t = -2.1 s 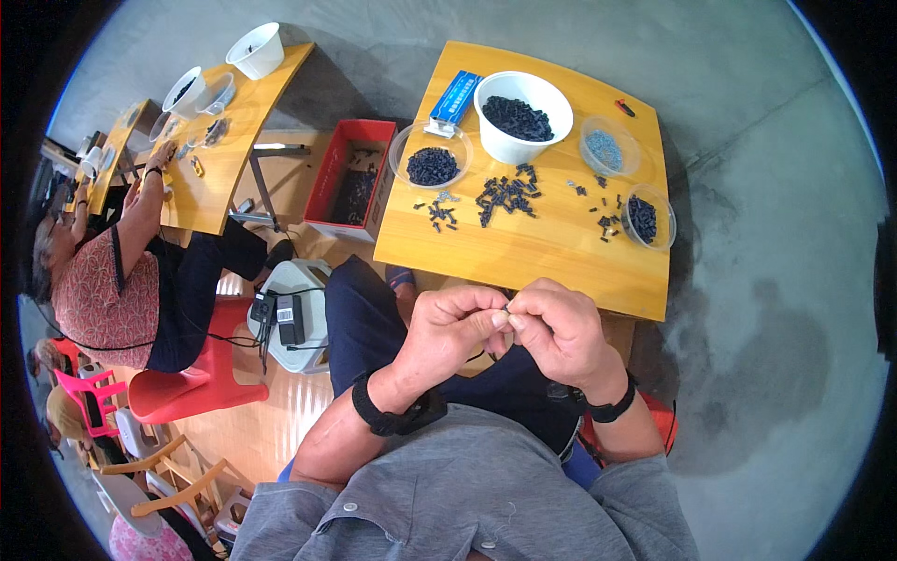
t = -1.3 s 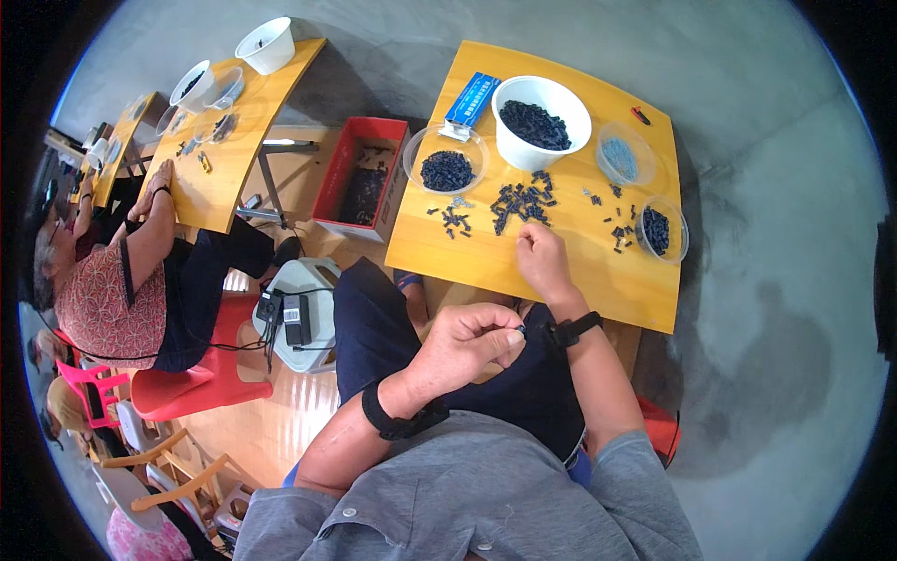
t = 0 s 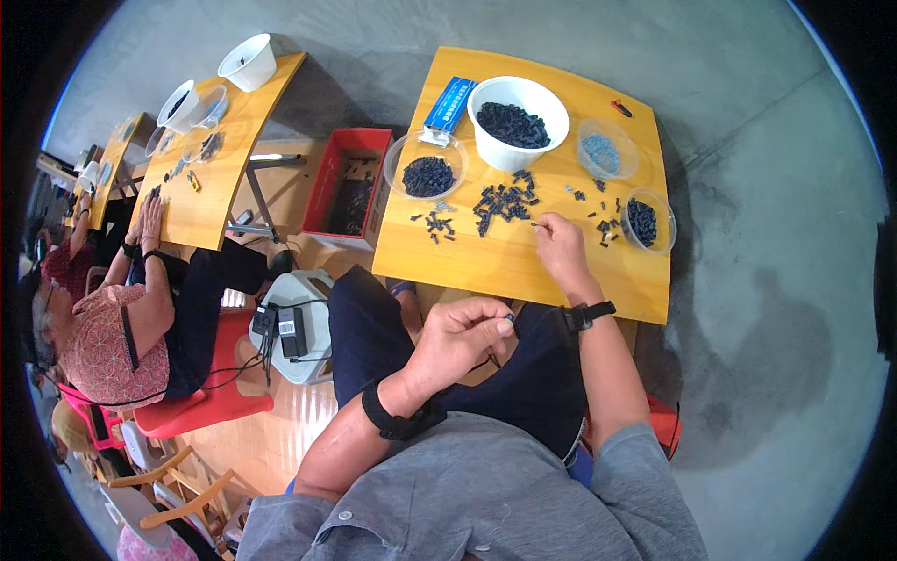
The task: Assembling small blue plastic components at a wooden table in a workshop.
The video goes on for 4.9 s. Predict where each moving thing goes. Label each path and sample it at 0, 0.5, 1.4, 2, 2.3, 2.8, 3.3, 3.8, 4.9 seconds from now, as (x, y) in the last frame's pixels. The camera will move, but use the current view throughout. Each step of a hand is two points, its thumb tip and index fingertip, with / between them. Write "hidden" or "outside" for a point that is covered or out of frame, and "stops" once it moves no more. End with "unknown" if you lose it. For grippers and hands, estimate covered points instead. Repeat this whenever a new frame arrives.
small dark blue plastic housing: (509, 317) (510, 308) (507, 319) (507, 318) (514, 314) (516, 319) (512, 329) (528, 341) (527, 332)
small dark plastic plunger: (534, 224) (527, 289) (511, 315) (514, 315) (516, 315) (519, 316) hidden hidden hidden
left hand: (508, 325)/(513, 323) (506, 317)/(511, 306) (504, 326)/(513, 319) (507, 320)/(516, 319) (512, 322)/(521, 319) (511, 327)/(521, 320) (511, 335)/(522, 329) (523, 354)/(532, 342) (520, 364)/(538, 358)
right hand: (539, 226)/(540, 221) (540, 291)/(532, 287) (523, 316)/(519, 309) (522, 319)/(516, 312) (525, 316)/(520, 309) (529, 321)/(524, 314) (525, 331)/(527, 321) (557, 312)/(524, 367) (519, 328)/(476, 354)

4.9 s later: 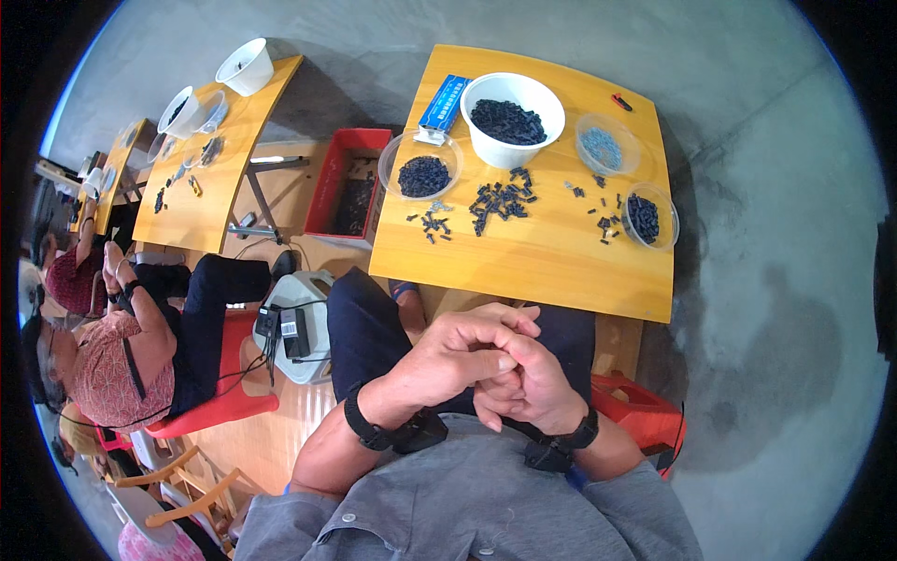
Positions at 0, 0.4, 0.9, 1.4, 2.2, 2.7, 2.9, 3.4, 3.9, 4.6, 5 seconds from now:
small dark blue plastic housing: (518, 332) (518, 329) (506, 334) (493, 315) (558, 267) hidden hidden hidden hidden hidden hidden
small dark blue plastic housing: hidden hidden hidden hidden hidden hidden hidden (476, 233) (490, 256) (492, 299) (486, 311)
left hand: (511, 364)/(529, 359) (511, 335)/(525, 331) (500, 338)/(512, 339) (490, 326)/(504, 320) (494, 312)/(503, 294) (467, 250)/(465, 249) (477, 236)/(466, 233) (472, 239)/(469, 240) (486, 261)/(485, 260) (488, 309)/(488, 305) (485, 318)/(483, 314)
right hand: (510, 328)/(468, 355) (526, 297)/(505, 345) (515, 308)/(505, 364) (504, 291)/(486, 334) (570, 254)/(556, 289) (646, 211)/(654, 225) (614, 216)/(619, 224) (523, 253)/(530, 255) (508, 254)/(496, 257) (508, 298)/(495, 298) (506, 308)/(492, 317)

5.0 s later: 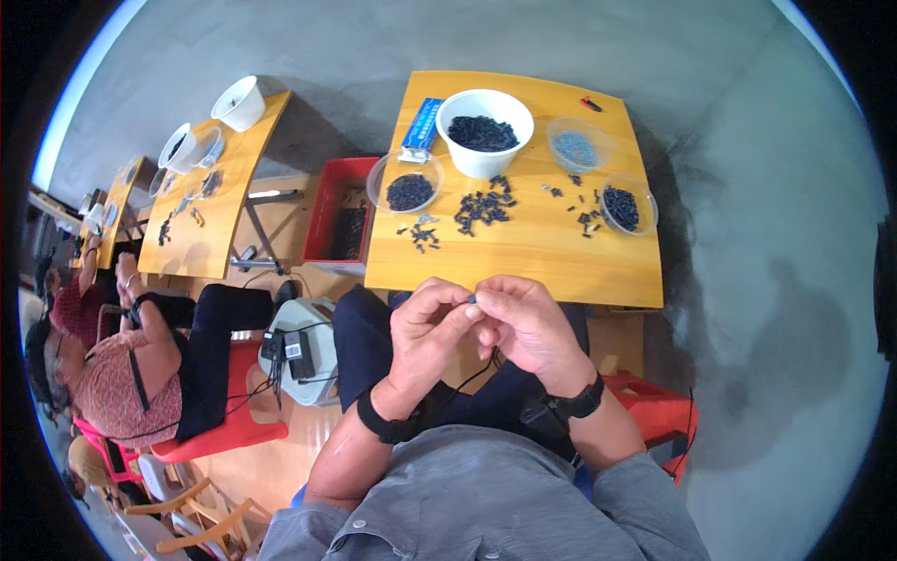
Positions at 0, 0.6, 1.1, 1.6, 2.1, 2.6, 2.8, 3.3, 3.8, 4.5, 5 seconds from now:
small dark blue plastic housing: (472, 299) (469, 308) (466, 313) (463, 310) (463, 317) (467, 321) (472, 323) (466, 321) (461, 319) (462, 321) (480, 311)
left hand: (473, 307)/(471, 303) (474, 319)/(478, 315) (463, 316)/(468, 316) (457, 313)/(462, 316) (460, 320)/(463, 322) (463, 324)/(467, 325) (467, 326)/(472, 329) (461, 323)/(467, 327) (457, 322)/(461, 324) (458, 323)/(462, 326) (473, 316)/(479, 308)
right hand: (490, 292)/(479, 303) (480, 306)/(478, 321) (475, 297)/(477, 313) (564, 201)/(565, 201) (555, 192)/(555, 194) (536, 221)/(536, 220) (537, 224)/(537, 223) (537, 259)/(536, 257) (652, 288)/(654, 296) (641, 298)/(639, 304) (651, 299)/(646, 307)

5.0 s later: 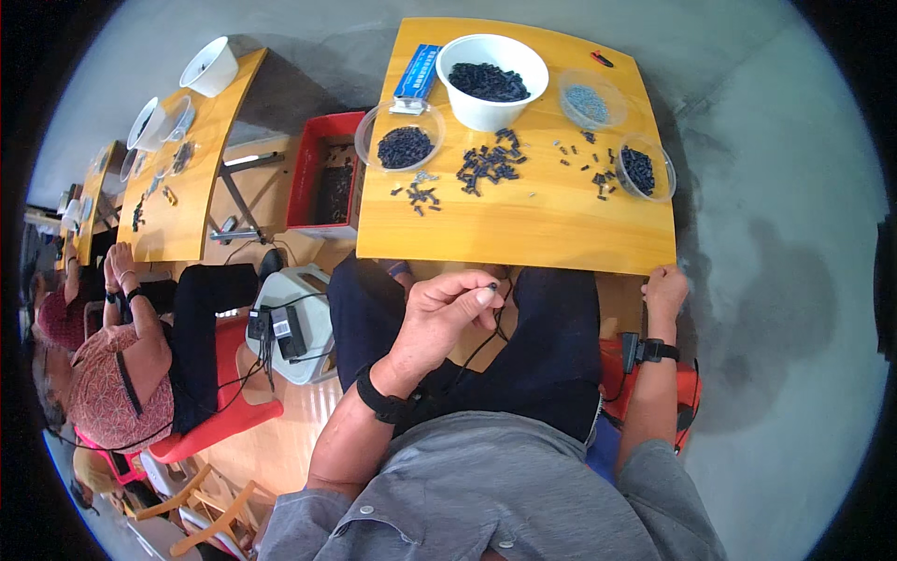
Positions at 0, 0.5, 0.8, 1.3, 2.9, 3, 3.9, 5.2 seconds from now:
small dark blue plastic housing: (492, 288) (496, 288) (491, 291) (527, 296) (515, 291) (515, 292) (515, 299) (492, 270)
tiny light blue component: hidden hidden (619, 215) (576, 250) (518, 289) (518, 290) hidden hidden
left hand: (484, 294)/(491, 284) (486, 297)/(495, 285) (485, 297)/(493, 289) (516, 307)/(526, 291) (508, 302)/(517, 290) (508, 302)/(518, 290) (512, 305)/(520, 308) (488, 281)/(495, 271)
right hand: (660, 267)/(654, 275) (670, 261)/(667, 259) (633, 218)/(628, 209) (591, 251)/(582, 244) (527, 297)/(528, 288) (528, 296)/(529, 289) (522, 268)/(518, 271) (510, 201)/(504, 198)

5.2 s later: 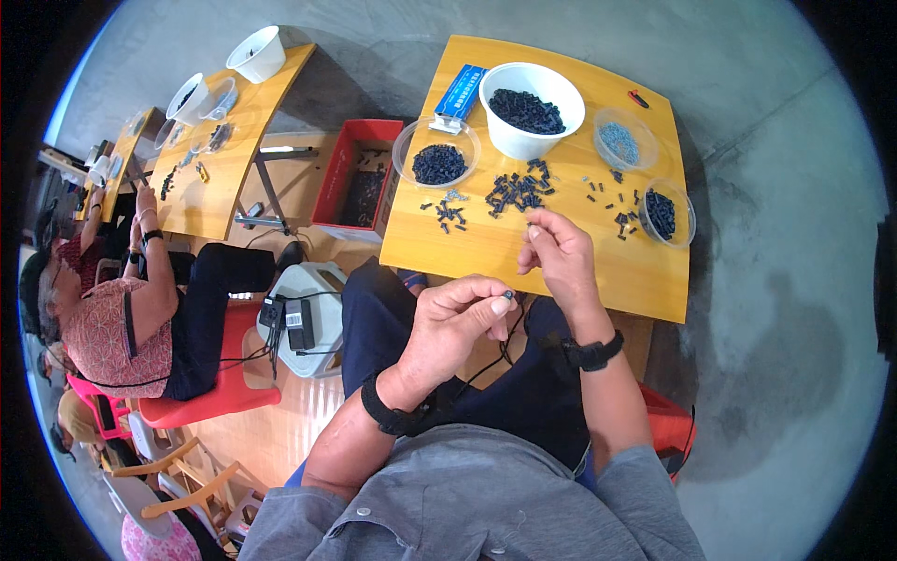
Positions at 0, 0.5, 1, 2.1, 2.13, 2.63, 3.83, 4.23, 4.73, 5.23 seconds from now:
small dark blue plastic housing: (507, 295) (504, 300) (504, 307) (509, 311) (509, 310) (510, 308) (518, 306) (525, 311) (526, 314) (535, 321)
small dark plastic plunger: (530, 226) (523, 284) (513, 300) (518, 304) (518, 304) (518, 303) hidden hidden (532, 308) (540, 316)
left hand: (502, 305)/(510, 296) (497, 308)/(506, 303) (498, 314)/(507, 305) (502, 314)/(519, 315) (502, 314)/(519, 314) (504, 310)/(518, 313) (512, 309)/(525, 307) (521, 313)/(533, 312) (524, 322)/(531, 323) (530, 332)/(539, 326)
right hand: (532, 230)/(527, 227) (530, 286)/(525, 277) (528, 299)/(521, 291) (532, 302)/(525, 299) (532, 301)/(525, 299) (530, 298)/(525, 297) (528, 310)/(522, 292) (534, 309)/(530, 298) (548, 307)/(536, 302) (562, 283)/(532, 347)

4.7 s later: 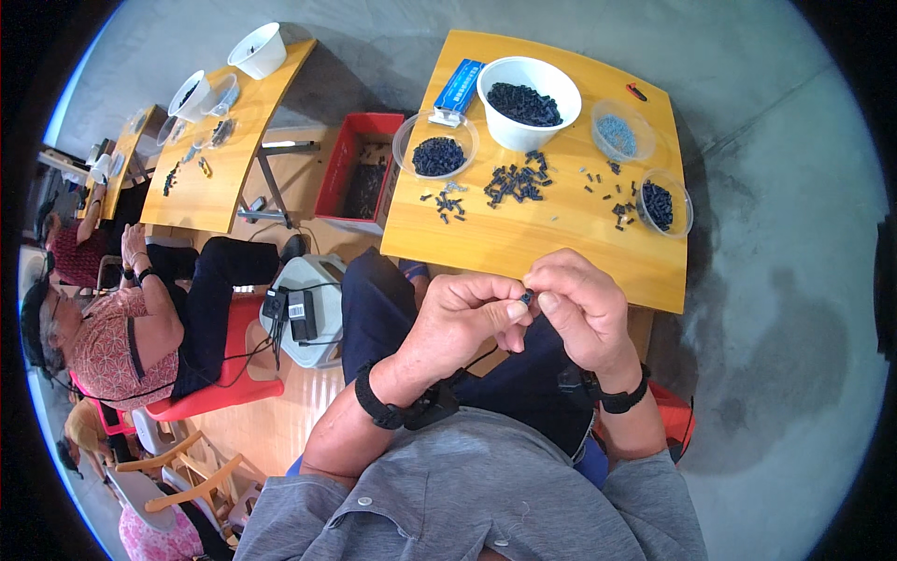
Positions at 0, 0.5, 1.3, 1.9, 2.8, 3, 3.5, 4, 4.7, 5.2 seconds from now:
small dark blue plastic housing: hidden hidden hidden hidden (520, 198) (517, 198) (511, 199) (512, 201) (515, 241) (494, 255)
left hand: (522, 306)/(529, 308) (528, 316)/(537, 311) (541, 355)/(555, 349) (523, 293)/(529, 267) (494, 250)/(498, 251) (495, 251)/(499, 251) (496, 250)/(500, 251) (494, 249)/(500, 251) (502, 251)/(506, 241) (495, 261)/(500, 252)
right hand: (545, 291)/(533, 286) (559, 268)/(530, 332) (540, 320)/(518, 361) (632, 222)/(630, 256) (525, 205)/(529, 200) (521, 203)/(525, 199) (518, 205)/(519, 199) (516, 204)/(518, 201) (524, 244)/(517, 241) (545, 246)/(544, 245)

